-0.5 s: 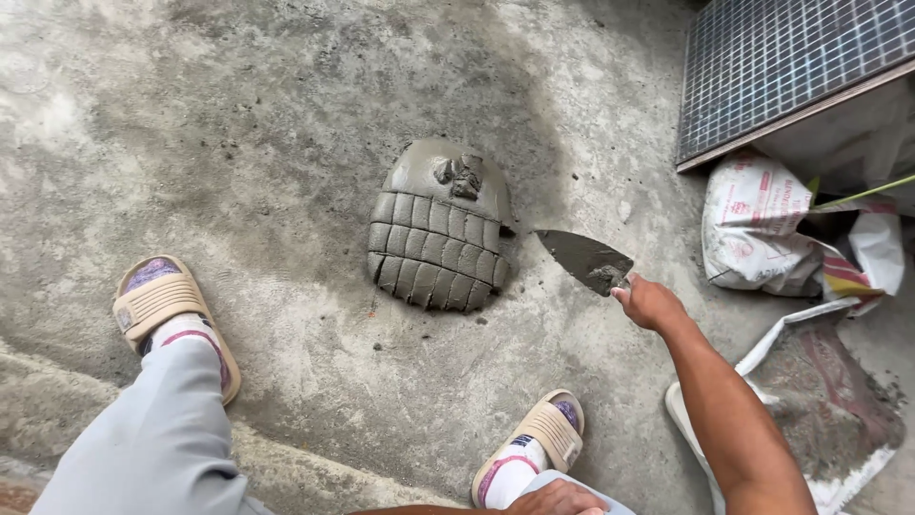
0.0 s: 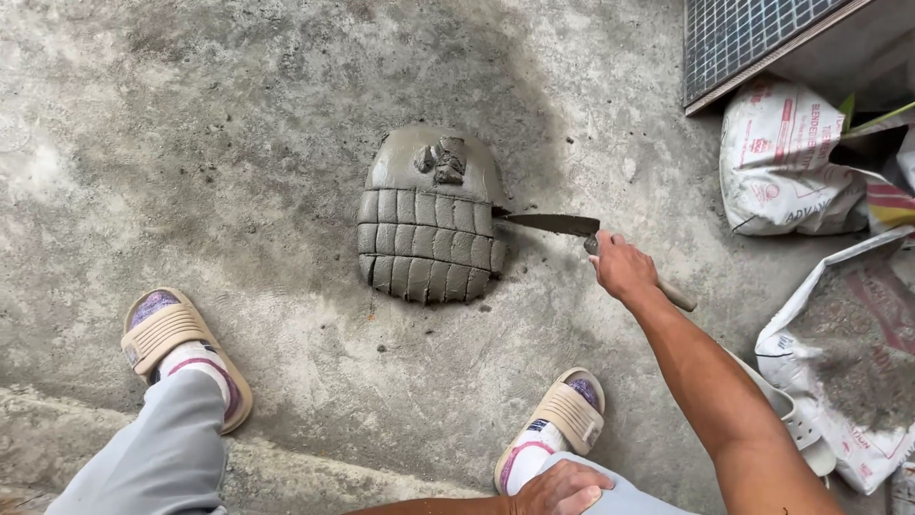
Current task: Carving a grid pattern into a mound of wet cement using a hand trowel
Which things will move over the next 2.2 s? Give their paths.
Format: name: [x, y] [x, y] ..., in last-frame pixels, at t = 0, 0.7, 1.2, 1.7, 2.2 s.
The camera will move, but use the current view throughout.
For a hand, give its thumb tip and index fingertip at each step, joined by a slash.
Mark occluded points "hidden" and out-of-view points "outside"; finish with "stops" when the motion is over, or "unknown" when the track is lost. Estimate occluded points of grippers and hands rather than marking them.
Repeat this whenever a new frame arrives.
metal hand trowel with wooden handle: [572, 226] [560, 227] [566, 241] [574, 231] [558, 280]
right hand: [590, 257]/[604, 249] [581, 261]/[586, 248] [588, 271]/[593, 255] [592, 265]/[603, 252] [567, 312]/[569, 285]

